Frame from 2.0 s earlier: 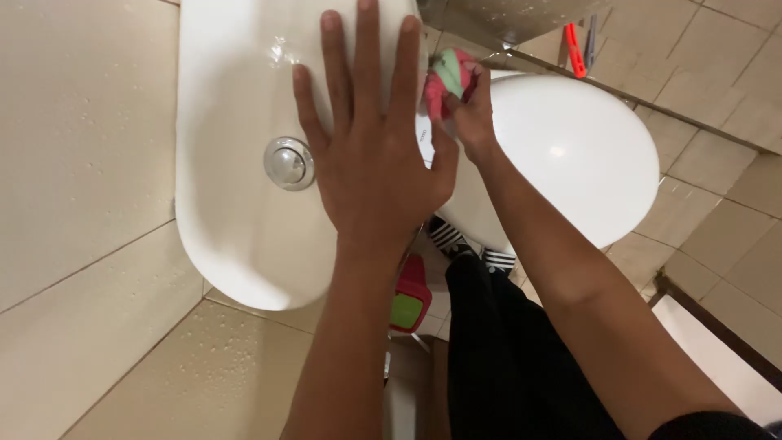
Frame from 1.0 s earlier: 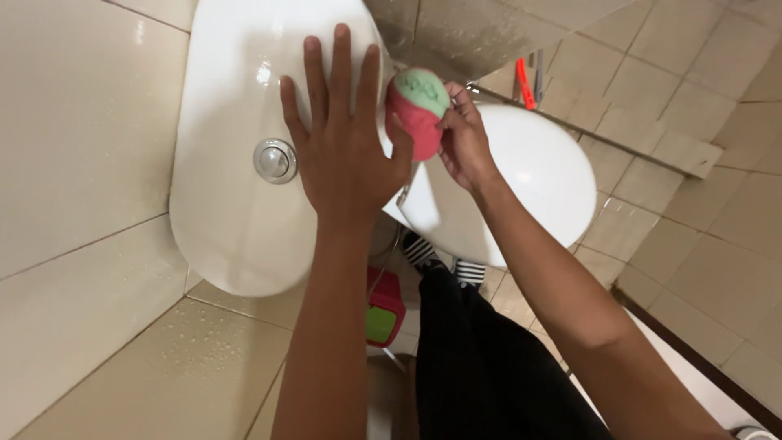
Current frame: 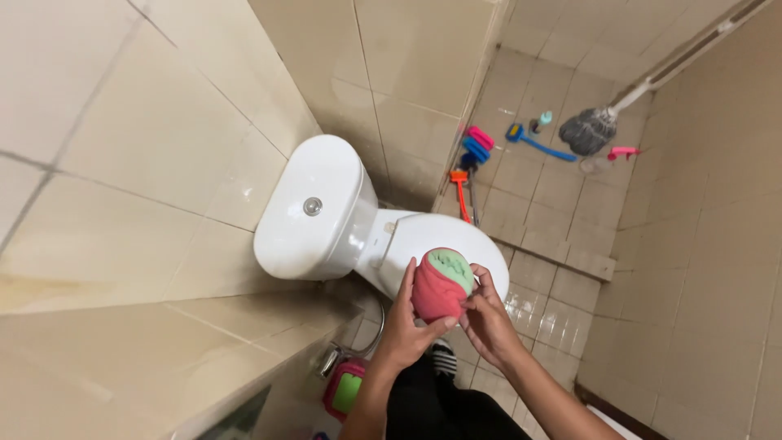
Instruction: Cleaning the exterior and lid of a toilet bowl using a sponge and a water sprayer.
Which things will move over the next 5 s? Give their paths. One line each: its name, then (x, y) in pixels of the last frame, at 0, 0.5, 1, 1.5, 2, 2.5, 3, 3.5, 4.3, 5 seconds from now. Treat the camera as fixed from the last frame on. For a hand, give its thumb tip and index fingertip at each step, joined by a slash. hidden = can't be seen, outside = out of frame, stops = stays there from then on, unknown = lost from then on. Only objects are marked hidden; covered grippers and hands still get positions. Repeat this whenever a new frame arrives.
green and pink sponge: (442, 284) (529, 284) (529, 206) (547, 163) (634, 124) (745, 96) (751, 92) (721, 72) (638, 41) (471, 157)
left hand: (453, 316)/(414, 258) (534, 329)/(509, 247) (513, 247)/(510, 175) (541, 208)/(538, 120) (634, 166)/(629, 83) (763, 125)/(744, 53) (731, 68)/(715, 35) (712, 62)/(687, 26) (623, 53)/(586, 24) (469, 187)/(421, 180)
right hand: (466, 300)/(467, 267) (544, 326)/(564, 255) (516, 249)/(563, 189) (538, 193)/(579, 145) (638, 152)/(654, 109) (756, 125)/(765, 82) outside/(769, 90) (761, 101)/(745, 69) (688, 43)/(668, 19) (512, 132)/(485, 118)

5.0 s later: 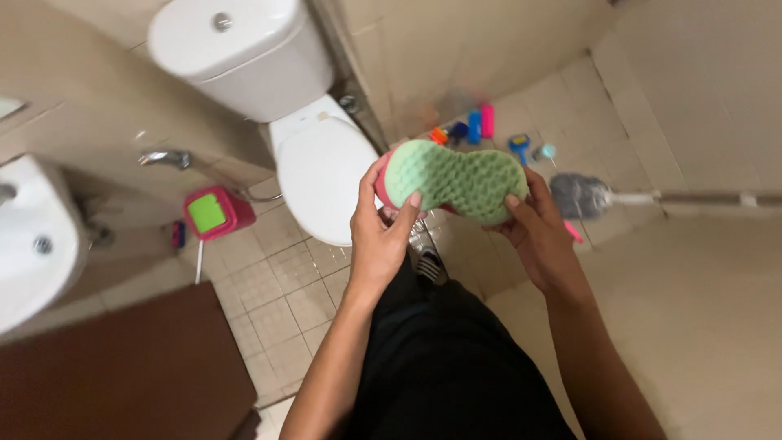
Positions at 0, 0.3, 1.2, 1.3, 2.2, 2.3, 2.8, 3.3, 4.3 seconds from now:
green and pink sponge: (452, 181) (345, 165) (248, 42) (249, 34) (266, 16) (267, 20) (274, 23) (275, 18) (308, 15)
chrome handheld bidet sprayer: (166, 159) (166, 159) (166, 159) (166, 159) (166, 159) (166, 159) (245, 66) (246, 72) (265, 76)
left hand: (415, 194)/(388, 155) (329, 194)/(301, 164) (275, 125)/(263, 109) (277, 118)/(266, 103) (271, 83)/(257, 76) (270, 83)/(256, 78) (255, 79)/(244, 95) (246, 90)/(247, 92) (280, 81)/(271, 83)
right hand: (513, 196)/(506, 168) (421, 188)/(418, 162) (341, 134)/(349, 118) (340, 130)/(349, 115) (307, 89)/(317, 75) (308, 91)/(316, 78) (312, 90)/(316, 78) (308, 90)/(313, 78) (334, 38)/(346, 35)

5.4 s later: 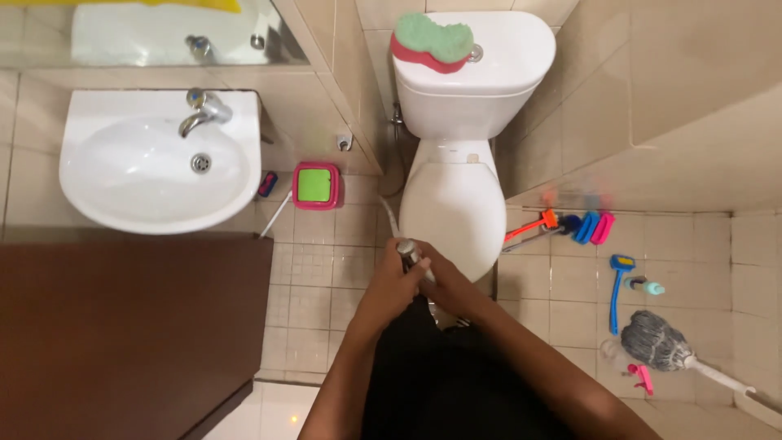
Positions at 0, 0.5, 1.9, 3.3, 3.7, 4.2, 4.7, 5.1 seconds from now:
chrome handheld bidet sprayer: (412, 258) (441, 289) (450, 245) (458, 228) (449, 227) (443, 224) (439, 205) (459, 220)
left hand: (425, 261)/(415, 250) (418, 310)/(394, 264) (447, 265)/(443, 256) (455, 249)/(451, 243) (442, 244)/(441, 232) (436, 244)/(433, 230) (435, 230)/(435, 215) (453, 238)/(451, 225)
right hand: (413, 282)/(404, 244) (408, 293)/(413, 277) (447, 239)/(441, 248) (445, 224)/(442, 237) (433, 230)/(428, 234) (422, 234)/(428, 226) (422, 221)/(422, 214) (442, 233)/(441, 231)

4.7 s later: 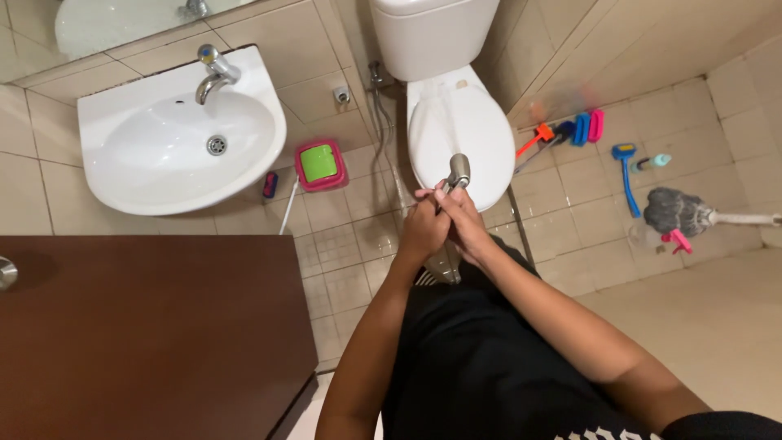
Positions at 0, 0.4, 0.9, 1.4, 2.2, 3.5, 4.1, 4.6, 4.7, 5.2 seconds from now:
chrome handheld bidet sprayer: (457, 175) (478, 188) (504, 186) (534, 185) (536, 115) (554, 140) (550, 129) (553, 128) stops
left hand: (449, 201)/(444, 189) (471, 205)/(462, 196) (494, 206)/(489, 213) (519, 195)/(518, 203) (520, 118)/(513, 136) (536, 147)/(535, 153) (532, 135)/(529, 143) (537, 132)/(532, 141) stops
right hand: (441, 192)/(436, 188) (456, 203)/(452, 203) (482, 203)/(478, 207) (523, 192)/(511, 191) (521, 114)/(509, 118) (539, 145)/(524, 143) (532, 131)/(518, 132) (536, 129)/(524, 130) (536, 129)/(524, 130) (540, 132)/(529, 135)

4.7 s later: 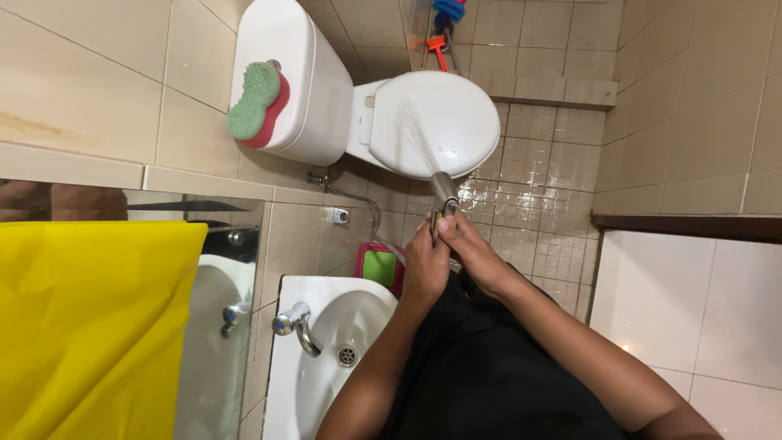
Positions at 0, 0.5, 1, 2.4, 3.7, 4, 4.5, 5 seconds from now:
chrome handheld bidet sprayer: (445, 194) (448, 191) (451, 187) (459, 187) (466, 187) stops
left hand: (447, 221)/(446, 219) (450, 218)/(450, 217) (451, 214)/(452, 214) (457, 214)/(459, 208) (465, 215)/(467, 209) stops
right hand: (443, 222)/(426, 215) (448, 218)/(431, 209) (449, 213)/(433, 206) (455, 212)/(438, 203) (461, 212)/(443, 204) stops

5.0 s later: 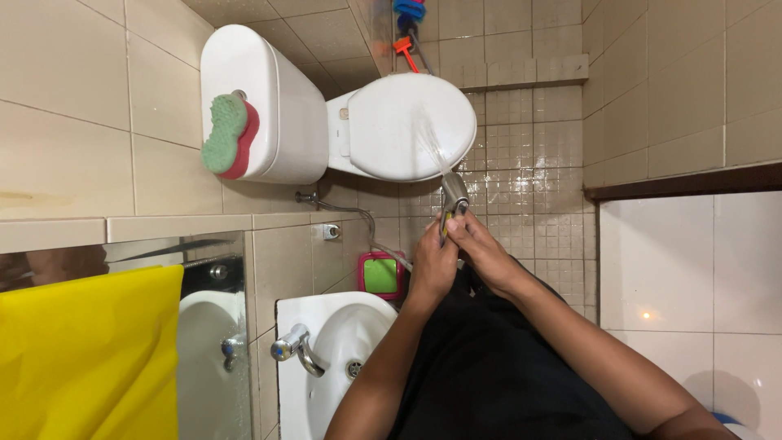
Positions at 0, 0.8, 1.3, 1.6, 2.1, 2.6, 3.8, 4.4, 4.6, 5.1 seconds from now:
chrome handheld bidet sprayer: (455, 196) (458, 196) (459, 196) (460, 197) (461, 197) (462, 199) (470, 201) (480, 202) (482, 200) (487, 201)
left hand: (456, 222)/(457, 216) (459, 222)/(459, 217) (460, 221)/(459, 220) (461, 222)/(461, 223) (462, 223)/(460, 223) (463, 224)/(462, 225) (464, 228)/(463, 226) (476, 227)/(472, 225) stops
right hand: (453, 221)/(436, 214) (456, 222)/(438, 216) (455, 222)/(439, 215) (457, 223)/(441, 216) (457, 224)/(441, 217) (458, 224)/(443, 219) (457, 230)/(449, 226) (464, 227)/(456, 230) stops

